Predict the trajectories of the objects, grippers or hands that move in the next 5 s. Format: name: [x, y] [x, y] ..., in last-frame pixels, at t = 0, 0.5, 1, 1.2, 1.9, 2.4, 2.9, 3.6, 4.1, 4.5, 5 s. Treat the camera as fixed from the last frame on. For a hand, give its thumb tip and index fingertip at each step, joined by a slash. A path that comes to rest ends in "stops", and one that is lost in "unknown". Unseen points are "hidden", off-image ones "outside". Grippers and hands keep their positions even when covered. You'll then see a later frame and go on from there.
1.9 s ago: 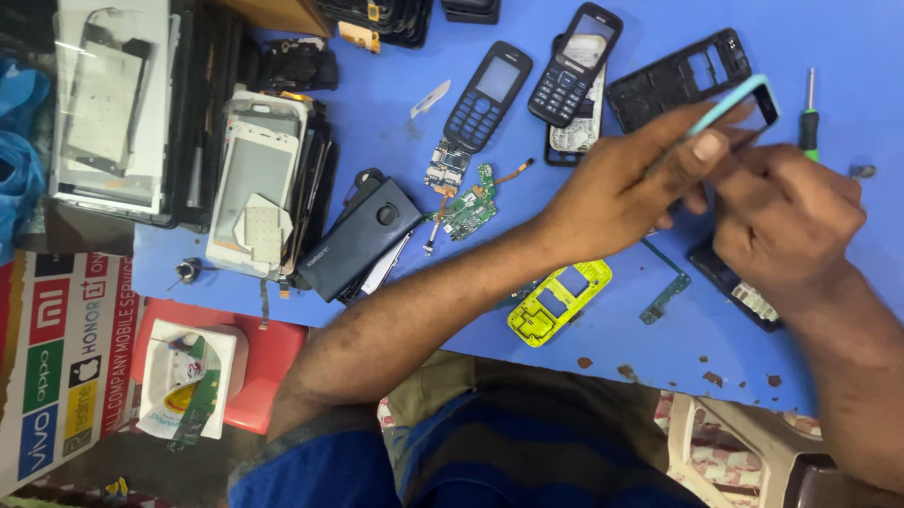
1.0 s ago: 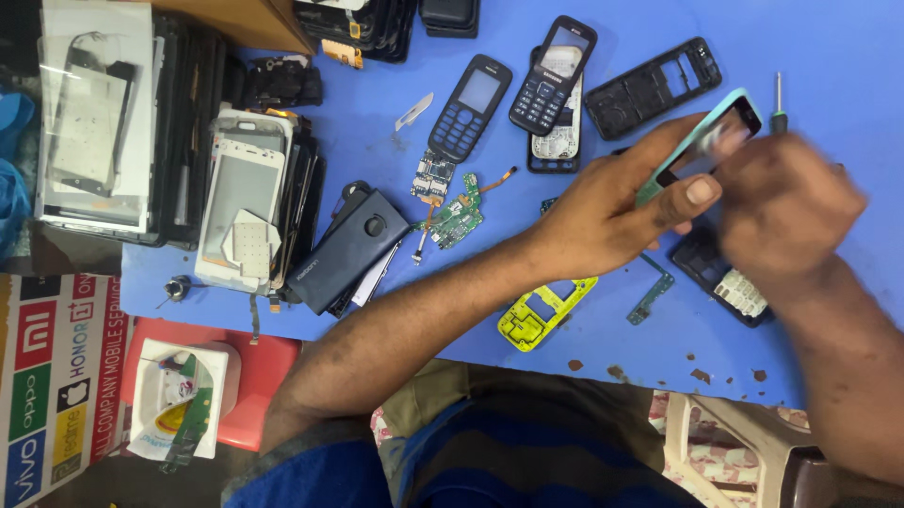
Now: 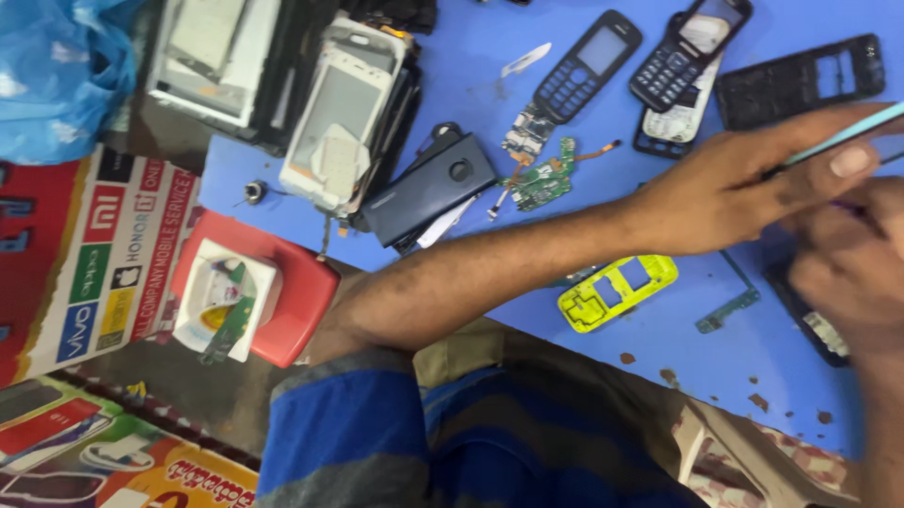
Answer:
turquoise phone front housing: [852, 135] [859, 121] [839, 162] [856, 174] [853, 146] [814, 110] [824, 124] [809, 145] [803, 172] [845, 175] [782, 147]
blue and white toothbrush: [847, 207] [840, 211] [833, 215] [830, 216] [830, 214] [849, 212] [846, 219] [871, 199] outside [860, 203] [872, 213]
left hand: [841, 169]/[876, 107] [839, 165]/[874, 109] [822, 157]/[852, 129] [836, 143]/[870, 137] [861, 119]/[870, 110] [812, 89]/[842, 69] [803, 110]/[841, 96] [787, 121]/[819, 140] [798, 120]/[809, 151] [829, 147]/[838, 154] [806, 152]/[805, 72]
right hand: [794, 192]/[785, 205] [814, 178]/[809, 191] [876, 188]/[870, 205] [822, 219]/[821, 211] [801, 217]/[805, 186] [787, 214]/[779, 183] [771, 209]/[771, 182] [795, 234]/[818, 213] outside/[860, 138] [881, 194]/[860, 173] [861, 214]/[797, 193]

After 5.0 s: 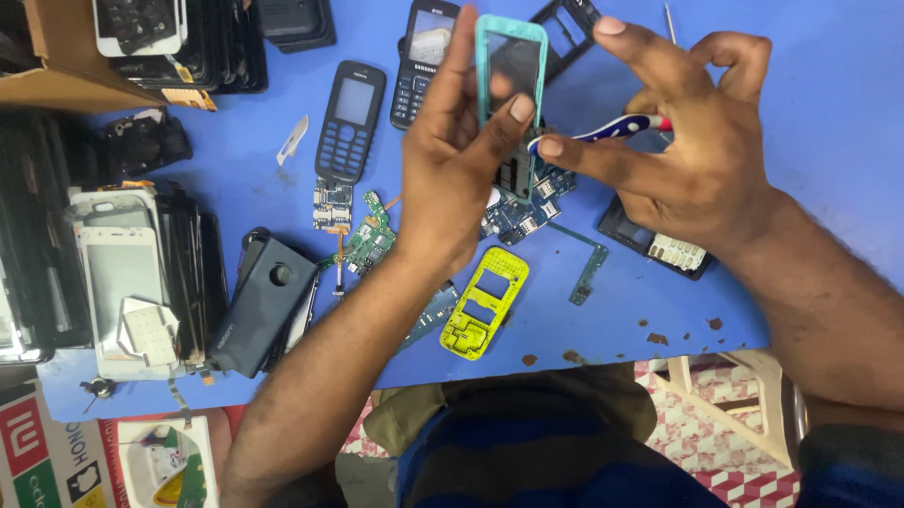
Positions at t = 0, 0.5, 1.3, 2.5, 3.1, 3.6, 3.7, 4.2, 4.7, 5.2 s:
turquoise phone front housing: [510, 104] [539, 129] [511, 114] [542, 157] [555, 164] [556, 158] [554, 159] [556, 168] [533, 142] [557, 160]
blue and white toothbrush: [619, 127] [635, 100] [559, 176] [590, 167] [669, 86] [658, 91] [659, 89] [640, 94] [689, 65] [645, 94]
left hand: [527, 104]/[488, 22] [473, 105]/[555, 35] [439, 71]/[534, 50] [411, 103]/[582, 71] [454, 122]/[586, 88] [482, 145]/[592, 69] [482, 145]/[590, 68] [508, 147]/[592, 89] [449, 112]/[557, 42] [509, 148]/[577, 64]
right hand: [620, 126]/[542, 146] [592, 128]/[561, 119] [546, 192]/[492, 196] [549, 198]/[522, 171] [606, 105]/[562, 74] [624, 108]/[578, 93] [639, 93]/[579, 89] [603, 102]/[567, 101] [690, 72]/[611, 56] [590, 114]/[570, 94]

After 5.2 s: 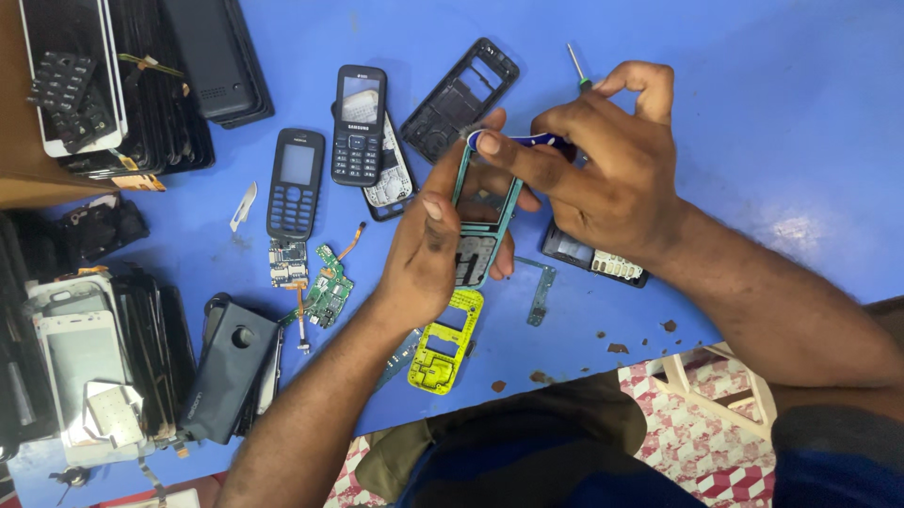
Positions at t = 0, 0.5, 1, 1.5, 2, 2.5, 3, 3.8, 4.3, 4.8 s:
turquoise phone front housing: [482, 209] [419, 187] [446, 184] [398, 161] [391, 158] [414, 158] [471, 198] [407, 173] [375, 161] [387, 165]
blue and white toothbrush: [554, 141] [591, 112] [533, 192] [527, 184] [483, 232] [506, 194] [527, 206] [488, 234] [538, 181] [502, 212]
left hand: [426, 210]/[495, 118] [327, 197]/[416, 87] [399, 158]/[467, 132] [328, 141]/[433, 118] [303, 158]/[408, 91] [333, 160]/[431, 90] [332, 194]/[480, 111] [310, 146]/[449, 120] [284, 139]/[404, 109] [299, 145]/[412, 116]
right hand: [513, 160]/[485, 150] [586, 115]/[514, 106] [520, 190]/[467, 207] [508, 197]/[452, 210] [463, 233]/[409, 251] [486, 209]/[439, 220] [490, 218]/[445, 220] [479, 249]/[422, 265] [488, 210]/[442, 199] [490, 225]/[441, 245]

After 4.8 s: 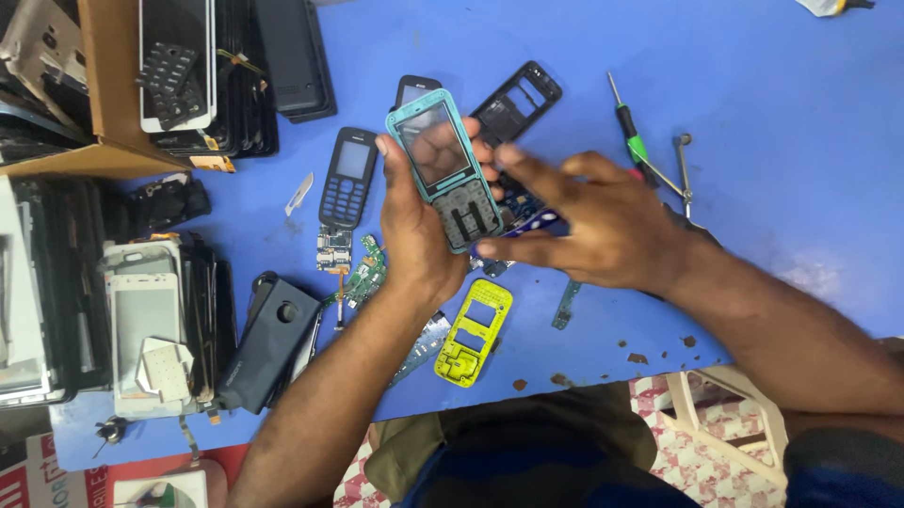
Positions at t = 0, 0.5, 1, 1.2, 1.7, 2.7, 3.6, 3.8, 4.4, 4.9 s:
turquoise phone front housing: [445, 169] [464, 179] [478, 183] [486, 191] [508, 202] [494, 191] [514, 206] [507, 202] [512, 202] [492, 192]
blue and white toothbrush: [544, 219] [570, 185] [549, 225] [601, 153] [592, 172] [608, 138] [556, 202] [607, 150] [591, 145] [582, 161]
left hand: [375, 144]/[470, 129] [400, 145]/[492, 144] [419, 139]/[506, 152] [434, 142]/[517, 157] [465, 152]/[536, 153] [439, 162]/[513, 117] [446, 182]/[539, 145] [430, 177]/[533, 147] [438, 193]/[527, 137] [435, 185]/[513, 125]
right hand: [530, 231]/[486, 244] [538, 211]/[488, 221] [528, 240]/[484, 243] [523, 230]/[539, 124] [552, 202]/[531, 177] [597, 145]/[535, 148] [522, 228]/[503, 173] [547, 178]/[527, 156] [561, 160]/[517, 153] [575, 159]/[517, 156]

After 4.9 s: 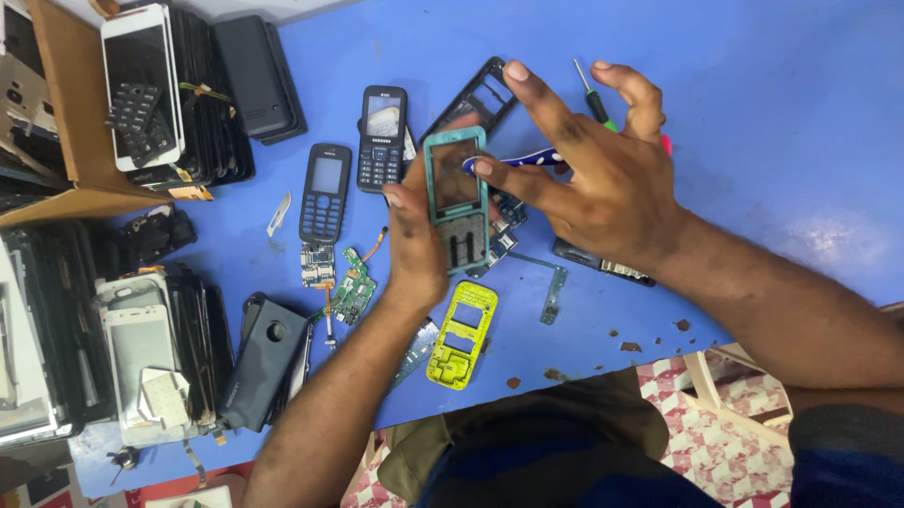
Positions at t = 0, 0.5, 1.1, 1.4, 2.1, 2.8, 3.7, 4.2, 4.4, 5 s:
turquoise phone front housing: [458, 199] [481, 207] [429, 193] [444, 192] [469, 204] [478, 203] [483, 206] [492, 209] [489, 211] [484, 205]
blue and white toothbrush: [548, 157] [550, 172] [592, 109] [587, 125] [546, 164] [527, 204] [570, 136] [552, 156] [534, 175] [552, 146]
left hand: [390, 201]/[477, 126] [431, 223]/[495, 136] [352, 195]/[444, 128] [360, 196]/[455, 139] [395, 218]/[468, 132] [385, 207]/[477, 126] [412, 201]/[478, 113] [429, 213]/[475, 112] [422, 208]/[465, 112] [403, 206]/[476, 117]
right hand: [543, 155]/[481, 159] [514, 186]/[487, 169] [580, 102]/[527, 94] [578, 121]/[524, 115] [517, 174]/[495, 160] [503, 229]/[469, 224] [566, 142]/[512, 135] [536, 170]/[494, 159] [498, 204]/[476, 187] [527, 158]/[490, 151]

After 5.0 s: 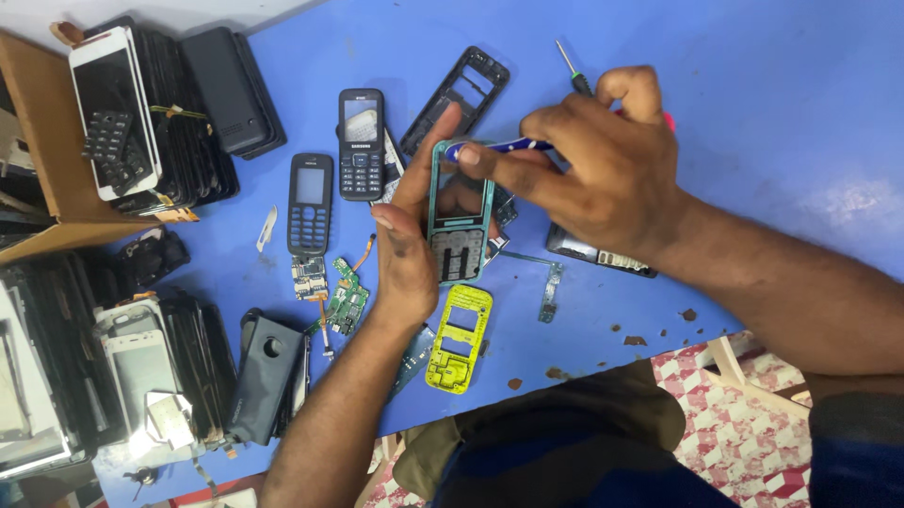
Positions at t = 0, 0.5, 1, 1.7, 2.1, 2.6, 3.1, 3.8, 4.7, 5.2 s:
turquoise phone front housing: [460, 212] [425, 200] [425, 197] [373, 190] [374, 197] [367, 192] [374, 196] [399, 191] [376, 196] [381, 204]
blue and white toothbrush: [528, 144] [537, 145] [521, 158] [483, 241] [486, 232] [520, 185] [494, 237] [499, 212] [512, 192] [487, 251]
left hand: [367, 224]/[450, 115] [321, 205]/[405, 98] [344, 212]/[409, 105] [293, 185]/[346, 109] [294, 194]/[348, 125] [281, 191]/[335, 118] [289, 192]/[344, 120] [335, 166]/[386, 113] [293, 201]/[345, 123] [279, 205]/[330, 124]
right hand: [505, 157]/[462, 155] [525, 145]/[471, 170] [506, 171]/[457, 181] [473, 259]/[432, 269] [472, 254]/[432, 273] [517, 206]/[471, 225] [484, 252]/[450, 267] [498, 228]/[450, 245] [495, 204]/[448, 230] [452, 277]/[434, 279]

